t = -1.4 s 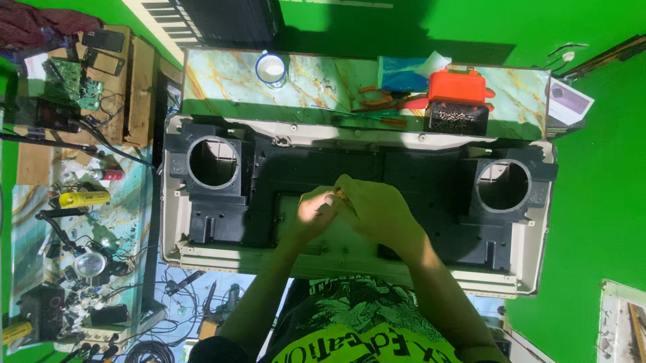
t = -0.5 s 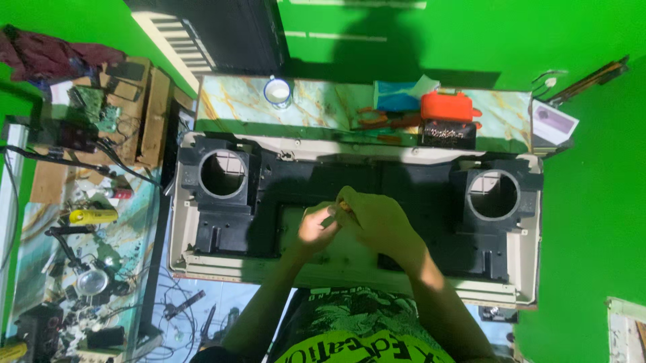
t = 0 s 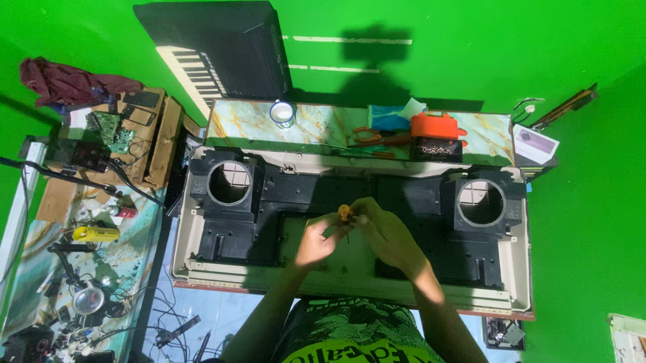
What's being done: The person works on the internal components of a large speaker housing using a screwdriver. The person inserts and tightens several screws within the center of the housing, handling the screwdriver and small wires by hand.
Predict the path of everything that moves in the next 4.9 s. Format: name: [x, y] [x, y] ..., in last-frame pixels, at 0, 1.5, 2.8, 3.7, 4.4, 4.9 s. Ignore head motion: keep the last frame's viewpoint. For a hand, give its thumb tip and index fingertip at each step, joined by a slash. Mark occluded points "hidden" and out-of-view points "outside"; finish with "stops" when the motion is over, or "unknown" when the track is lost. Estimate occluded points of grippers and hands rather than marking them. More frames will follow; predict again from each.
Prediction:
long screwdriver with orange and black handle: [344, 214] [320, 203] [323, 201] [337, 207] stops
left hand: [344, 229]/[345, 220] [327, 195]/[330, 185] [347, 220]/[348, 208] [350, 226]/[346, 215] [350, 231]/[338, 207] [359, 222]/[355, 199]
right hand: [362, 218]/[355, 210] [346, 255]/[350, 249] [342, 261]/[349, 257] [343, 240]/[350, 242] [344, 235]/[348, 238] [362, 223]/[356, 216]

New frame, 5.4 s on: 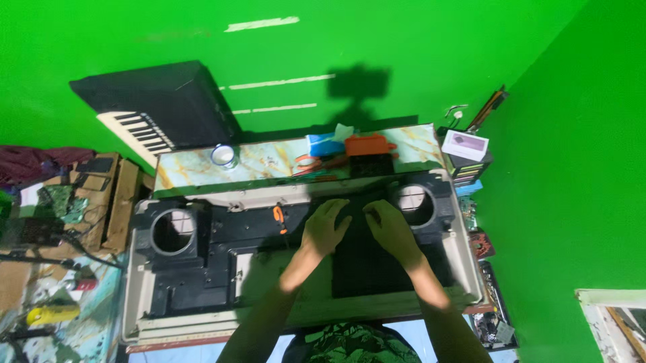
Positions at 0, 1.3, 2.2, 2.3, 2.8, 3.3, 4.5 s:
left hand: [348, 218]/[345, 200] [351, 199]/[350, 182] [357, 205]/[355, 188] [357, 202]/[354, 186] [350, 192]/[346, 178] [332, 200]/[327, 183] [312, 258]/[305, 241]
right hand: [368, 216]/[366, 208] [365, 188]/[365, 182] [363, 201]/[363, 194] [362, 202]/[363, 194] [362, 192]/[362, 182] [343, 197]/[343, 185] [311, 261]/[309, 250]

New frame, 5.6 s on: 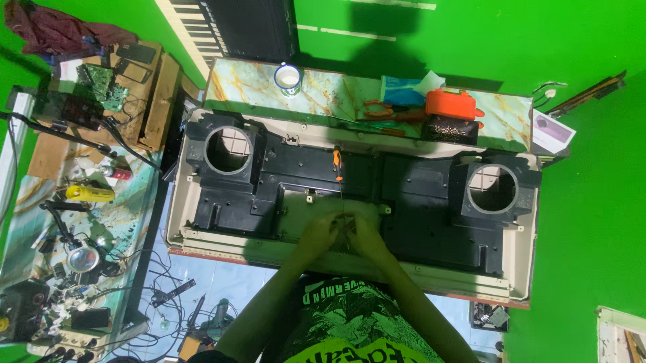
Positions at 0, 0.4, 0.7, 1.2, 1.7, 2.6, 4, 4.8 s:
long screwdriver with orange and black handle: [339, 180] [339, 180] [344, 181] [348, 187] [356, 185] [352, 155] [340, 135] [337, 143]
left hand: [345, 223]/[348, 207] [347, 216]/[343, 204] [346, 213]/[342, 200] [347, 203]/[350, 194] [342, 200]/[348, 192] [341, 182]/[345, 175] [342, 198]/[345, 190] [341, 202]/[343, 194]
right hand: [338, 225]/[338, 211] [340, 223]/[336, 213] [337, 224]/[334, 211] [335, 222]/[332, 207] [369, 204]/[365, 177] [359, 166]/[352, 171] [351, 175]/[348, 185] [348, 183]/[346, 191]

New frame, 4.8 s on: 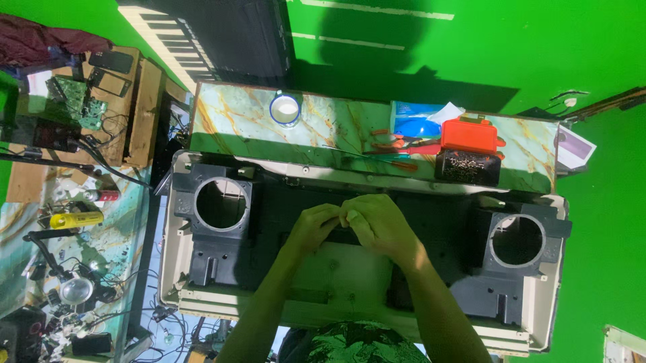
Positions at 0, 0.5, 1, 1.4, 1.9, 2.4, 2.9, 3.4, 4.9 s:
right hand: [351, 215]/[349, 222] [351, 217]/[348, 222] [342, 226]/[333, 225] [339, 215]/[344, 212] [332, 218]/[348, 214] [337, 218]/[351, 215] [338, 220]/[348, 213] [331, 214]/[344, 213] [335, 212]/[346, 207]

